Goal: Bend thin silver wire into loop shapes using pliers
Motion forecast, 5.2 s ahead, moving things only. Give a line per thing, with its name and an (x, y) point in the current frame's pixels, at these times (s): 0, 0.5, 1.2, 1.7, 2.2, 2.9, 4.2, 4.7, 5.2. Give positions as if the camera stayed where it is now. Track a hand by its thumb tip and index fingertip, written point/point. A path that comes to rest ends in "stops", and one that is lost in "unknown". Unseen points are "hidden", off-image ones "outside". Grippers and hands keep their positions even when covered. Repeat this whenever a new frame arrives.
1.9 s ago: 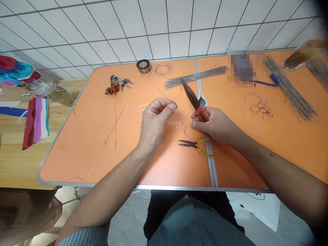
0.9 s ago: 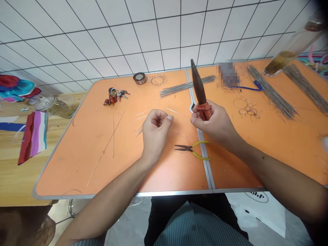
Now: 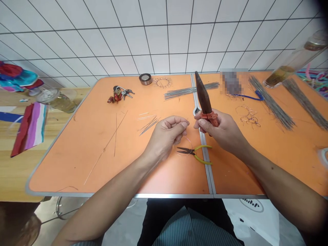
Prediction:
red-handled long-nose pliers: (208, 114) (202, 121) (201, 124) (201, 124) (201, 125) (200, 126) stops
thin silver wire piece: (190, 123) (179, 115) (177, 115) (177, 117) stops
left hand: (191, 124)/(187, 126) (181, 115)/(178, 119) (181, 117)/(172, 123) (180, 119)/(171, 125) (180, 121)/(171, 126) (181, 121)/(170, 126) stops
right hand: (197, 121)/(195, 119) (202, 126)/(199, 127) (201, 126)/(196, 126) (202, 125)/(198, 127) (196, 129)/(201, 129) (202, 126)/(193, 118) (200, 130)/(192, 126) (203, 128)/(193, 119) (201, 129)/(192, 121)

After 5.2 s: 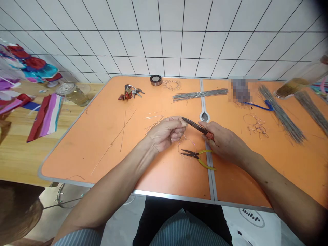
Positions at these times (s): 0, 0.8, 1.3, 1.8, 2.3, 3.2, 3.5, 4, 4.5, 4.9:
red-handled long-nose pliers: (207, 133) (207, 133) (208, 130) (208, 130) (208, 130) (213, 122) (218, 121) (215, 119) (213, 119) (214, 121)
thin silver wire piece: (186, 122) (185, 122) (187, 121) (188, 121) (188, 122) (187, 119) (194, 126) (194, 129) (186, 120) (194, 126)
left hand: (190, 125)/(177, 127) (190, 128)/(177, 128) (191, 124)/(182, 127) (190, 123)/(183, 126) (190, 122)/(179, 127) (187, 118)/(186, 121) (193, 125)/(192, 130) (196, 128)/(194, 132) (190, 116)/(186, 118) (197, 122)/(193, 125)
right hand: (207, 134)/(199, 125) (209, 134)/(198, 127) (209, 131)/(200, 121) (206, 132)/(200, 120) (209, 130)/(200, 119) (207, 128)/(202, 126) (203, 127)/(204, 122) (206, 125)/(204, 118) (208, 125)/(202, 127) (207, 125)/(203, 126)

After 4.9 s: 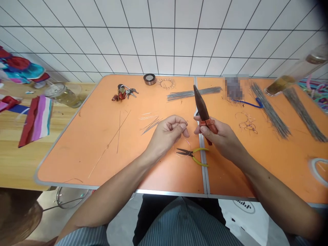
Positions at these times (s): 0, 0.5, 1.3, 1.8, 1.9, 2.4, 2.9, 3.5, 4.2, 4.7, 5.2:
red-handled long-nose pliers: (206, 121) (201, 126) (200, 125) (199, 125) (199, 125) (201, 124) (200, 126) (200, 126) stops
thin silver wire piece: (187, 126) (181, 118) (182, 118) (178, 117) (179, 117) (176, 114) (176, 114) (179, 116) (180, 119) stops
left hand: (189, 123)/(186, 126) (183, 116)/(180, 121) (183, 118)/(180, 124) (182, 118)/(178, 123) (181, 118)/(179, 123) (177, 114)/(177, 119) (179, 113)/(177, 118) (181, 116)/(178, 122) (180, 121)/(178, 124) (179, 121)/(177, 124) (179, 121)/(174, 124)
right hand: (199, 125)/(196, 126) (198, 132)/(194, 134) (203, 129)/(196, 122) (203, 128)/(194, 123) (202, 128)/(195, 125) (203, 128)/(195, 121) (200, 130)/(194, 124) (202, 129)/(194, 123) (204, 128)/(196, 121) (203, 129)/(195, 123) (199, 131)/(194, 131)

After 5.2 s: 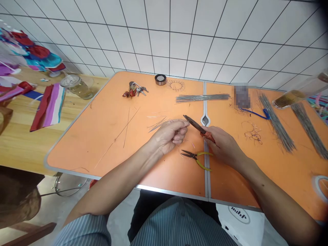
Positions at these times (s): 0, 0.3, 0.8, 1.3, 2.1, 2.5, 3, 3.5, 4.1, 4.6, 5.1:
left hand: (189, 124)/(184, 127) (187, 125)/(184, 127) (192, 124)/(185, 128) (191, 121)/(188, 127) (188, 125)/(186, 127) (191, 124)/(187, 126) (187, 124)/(182, 127) (187, 128)/(178, 129) stops
right hand: (206, 136)/(200, 136) (208, 135)/(200, 128) (209, 134)/(201, 127) (208, 135)/(201, 129) (208, 137)/(200, 131) (205, 136)/(198, 133) (210, 133)/(201, 125) (214, 130)/(204, 120) (211, 131)/(204, 123) (212, 132)/(203, 124) (211, 132)/(203, 126)

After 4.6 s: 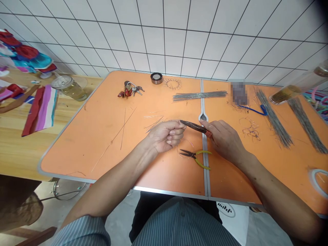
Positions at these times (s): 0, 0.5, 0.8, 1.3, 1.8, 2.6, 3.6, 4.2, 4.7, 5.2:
red-handled long-nose pliers: (206, 131) (205, 132) (205, 131) (205, 132) (205, 131) (230, 121) (229, 125) stops
thin silver wire piece: (183, 124) (183, 123) (183, 123) (183, 123) (183, 123) (187, 123) (197, 134) (198, 134) (196, 132) (194, 136)
thin silver wire loop: (186, 142) (186, 142) (186, 142) (186, 142) (186, 142) (186, 142) (186, 142) (186, 142) (185, 141) (188, 134)
left hand: (185, 126)/(176, 128) (185, 126)/(174, 127) (185, 126)/(174, 127) (184, 126)/(174, 126) (184, 125)/(176, 126) (186, 124)/(185, 127) (192, 134)/(192, 137) (187, 124)/(187, 122) (179, 136)/(180, 137) (188, 131)/(187, 132)
right hand: (210, 130)/(201, 122) (209, 131)/(201, 125) (209, 132)/(200, 125) (209, 131)/(201, 127) (208, 130)/(201, 125) (224, 122)/(230, 123) (200, 136)/(201, 137) (201, 136)/(200, 137) (196, 136)/(198, 137) (194, 138)/(197, 138)

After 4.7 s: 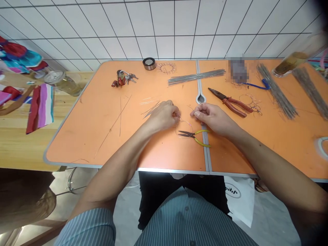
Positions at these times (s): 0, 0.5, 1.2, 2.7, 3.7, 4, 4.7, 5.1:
thin silver wire piece: (193, 111) (192, 114) (199, 103) (196, 113) (196, 115) (196, 114) stops
thin silver wire loop: (183, 123) (185, 114) (189, 108) (190, 110) stops
left hand: (176, 119)/(178, 120) (184, 109)/(184, 111) (191, 103)/(188, 101) (198, 113)/(192, 116) (200, 115)/(191, 118) (200, 114)/(191, 118) (201, 114)/(193, 118) (196, 115)/(190, 119)
right hand: (193, 115)/(196, 116) (191, 115)/(194, 116) (201, 104)/(204, 106) (195, 113)/(198, 115) (197, 119)/(197, 116) (196, 118)/(198, 116) (194, 115)/(198, 113) (196, 113)/(196, 114)

